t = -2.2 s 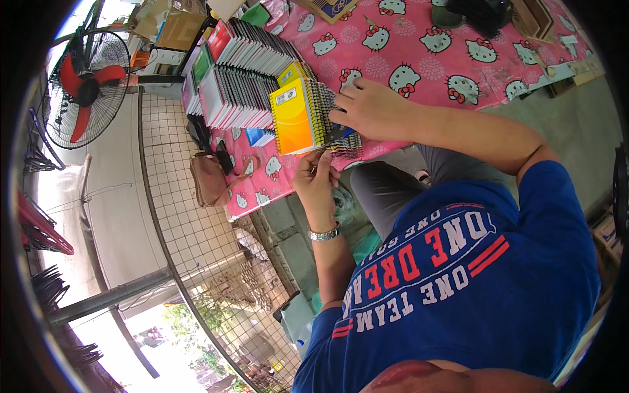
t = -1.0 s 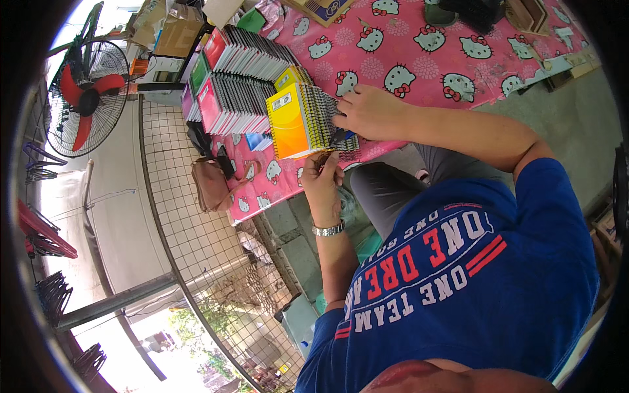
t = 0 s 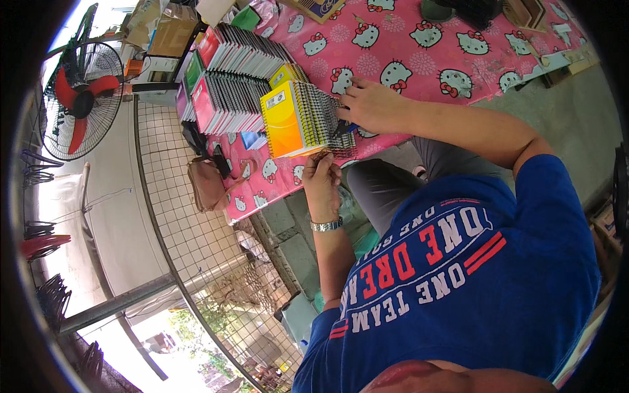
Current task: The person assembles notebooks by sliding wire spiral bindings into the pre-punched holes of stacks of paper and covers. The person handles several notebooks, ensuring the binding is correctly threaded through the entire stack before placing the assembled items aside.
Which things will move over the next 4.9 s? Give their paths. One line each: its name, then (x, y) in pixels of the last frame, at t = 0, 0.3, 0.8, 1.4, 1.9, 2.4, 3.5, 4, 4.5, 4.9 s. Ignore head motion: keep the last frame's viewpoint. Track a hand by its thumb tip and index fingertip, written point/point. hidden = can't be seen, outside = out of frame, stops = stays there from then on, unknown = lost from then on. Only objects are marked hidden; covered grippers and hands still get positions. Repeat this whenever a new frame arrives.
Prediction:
blue-handled cutting pliers: (346, 129) (343, 133) (345, 131) (346, 131) (349, 133) (351, 133) (356, 135) stops
left hand: (330, 154)/(326, 150) (334, 150)/(329, 150) (337, 149)/(332, 151) (332, 153)/(328, 154) (333, 154)/(329, 152) (338, 156)/(335, 153) stops
right hand: (352, 117)/(344, 113) (361, 124)/(354, 119) (361, 129)/(346, 117) (360, 123)/(354, 117) (364, 130)/(355, 121) (362, 128)/(361, 123) (365, 128)/(362, 123) (364, 127)/(362, 124) (363, 127)/(361, 124) (368, 129)/(365, 124)

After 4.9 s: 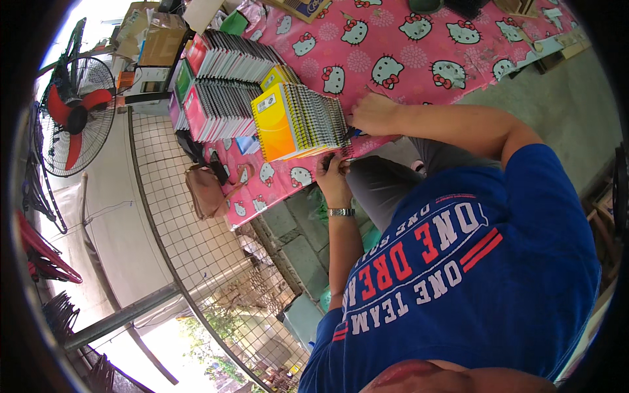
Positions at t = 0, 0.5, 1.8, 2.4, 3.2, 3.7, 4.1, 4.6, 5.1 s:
blue-handled cutting pliers: (354, 132) (355, 132) (351, 139) (351, 139) (371, 119) (383, 113) (428, 94) hidden hidden
bunch of black binding clippings: (327, 161) (331, 160) (336, 156) (338, 156) (352, 157) (339, 221) (337, 227) hidden hidden
left hand: (338, 152)/(334, 152) (342, 152)/(335, 151) (347, 150)/(341, 150) (349, 150)/(342, 148) (356, 154)/(353, 154) (337, 220)/(335, 216) (329, 230)/(330, 224) (321, 221)/(333, 217) (362, 218)/(366, 218)
right hand: (362, 126)/(359, 122) (362, 127)/(358, 122) (359, 130)/(358, 127) (362, 133)/(362, 130) (380, 121)/(368, 111) (389, 114)/(375, 103) (423, 101)/(421, 86) (427, 96)/(410, 90) (422, 98)/(410, 88)

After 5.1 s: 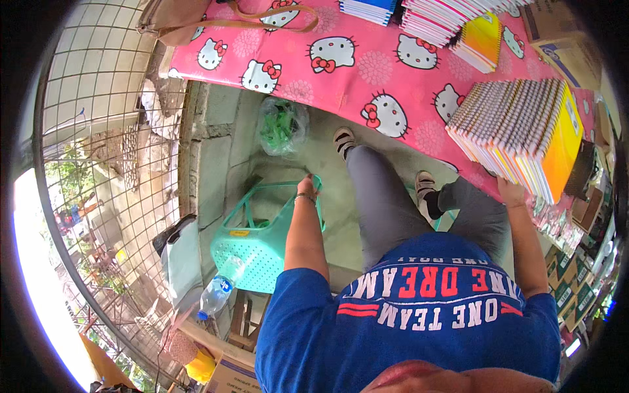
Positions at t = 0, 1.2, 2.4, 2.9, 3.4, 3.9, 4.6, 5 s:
blue-handled cutting pliers: hidden (512, 150) (522, 184) (515, 180) (514, 174) (517, 176) (507, 166) (507, 167)
left hand: (309, 174)/(310, 174) (503, 200)/(498, 205) (526, 148)/(552, 131) stops
right hand: (497, 169)/(501, 156) (505, 161)/(521, 143) (513, 199)/(529, 175) (513, 203)/(509, 177) (510, 198)/(507, 175) (515, 193)/(511, 171) (506, 182)/(500, 165) (506, 178)/(504, 159)

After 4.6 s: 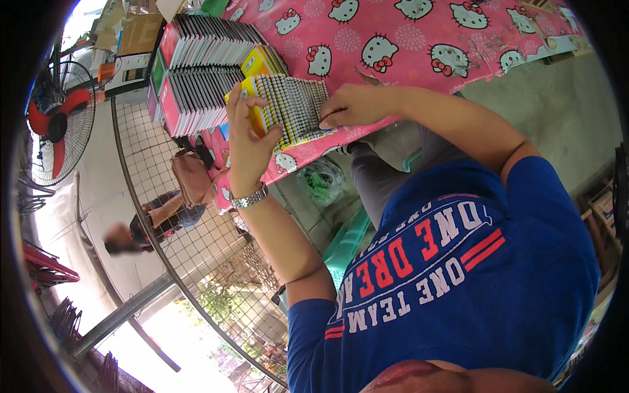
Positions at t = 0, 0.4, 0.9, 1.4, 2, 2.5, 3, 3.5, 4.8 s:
blue-handled cutting pliers: (323, 123) (327, 121) (330, 123) (334, 119) (338, 117) (338, 119) (339, 119) (339, 122) (340, 116)
right hand: (329, 133)/(325, 125) (330, 130)/(321, 120) (335, 132)/(324, 120) (339, 136)/(331, 125) (343, 140)/(337, 128) (341, 136)/(335, 126) (343, 136)/(338, 128) (348, 137)/(336, 124) (345, 132)/(341, 125)

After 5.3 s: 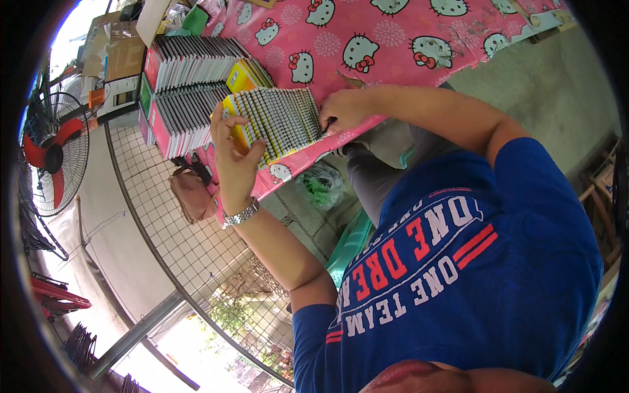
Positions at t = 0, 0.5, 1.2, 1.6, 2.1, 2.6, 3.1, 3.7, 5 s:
stack of yellow spiral notebooks: (268, 124) (268, 124) (268, 124) (268, 124) (268, 124) (268, 124) (268, 115) (284, 147) (192, 85)
blue-handled cutting pliers: (328, 124) (329, 128) (326, 129) (328, 131) (330, 129) (340, 98) (355, 88) stops
left hand: (262, 144)/(245, 123) (261, 144)/(244, 123) (261, 143)/(245, 121) (261, 143)/(245, 123) (262, 142)/(245, 120) (190, 127)/(188, 115) (263, 133)/(272, 118) (279, 157)/(288, 138) (210, 103)/(215, 86)
right hand: (334, 137)/(327, 129) (337, 139)/(326, 128) (334, 137)/(333, 128) (334, 137)/(329, 125) (340, 134)/(333, 123) (347, 108)/(339, 92) (301, 113)/(307, 104) (320, 140)/(331, 125) (224, 60)/(237, 61)

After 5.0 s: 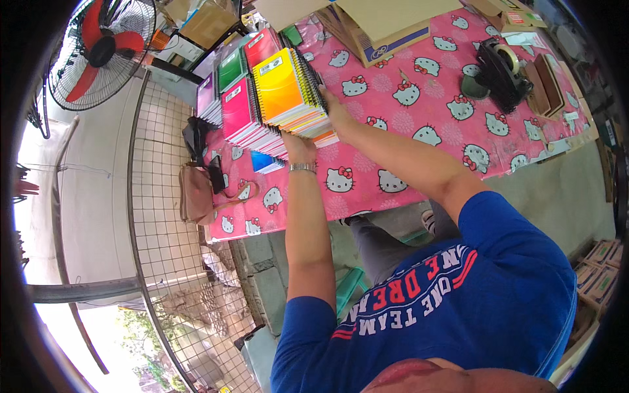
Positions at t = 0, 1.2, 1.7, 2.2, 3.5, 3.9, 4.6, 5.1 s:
stack of blue notebooks: hidden hidden outside outside (363, 28) (362, 16) outside (377, 86)
left hand: (282, 117)/(292, 106) (311, 208)/(311, 199) (352, 38)/(351, 26) (383, 20)/(362, 11) (417, 51)/(392, 38) (384, 26)/(378, 13) outside (445, 106)/(385, 70)
right hand: (320, 88)/(319, 96) (314, 89)/(313, 102) outside (358, 11)/(363, 13) (371, 64)/(376, 67) (364, 62)/(370, 65) outside/(422, 6) (387, 127)/(394, 131)

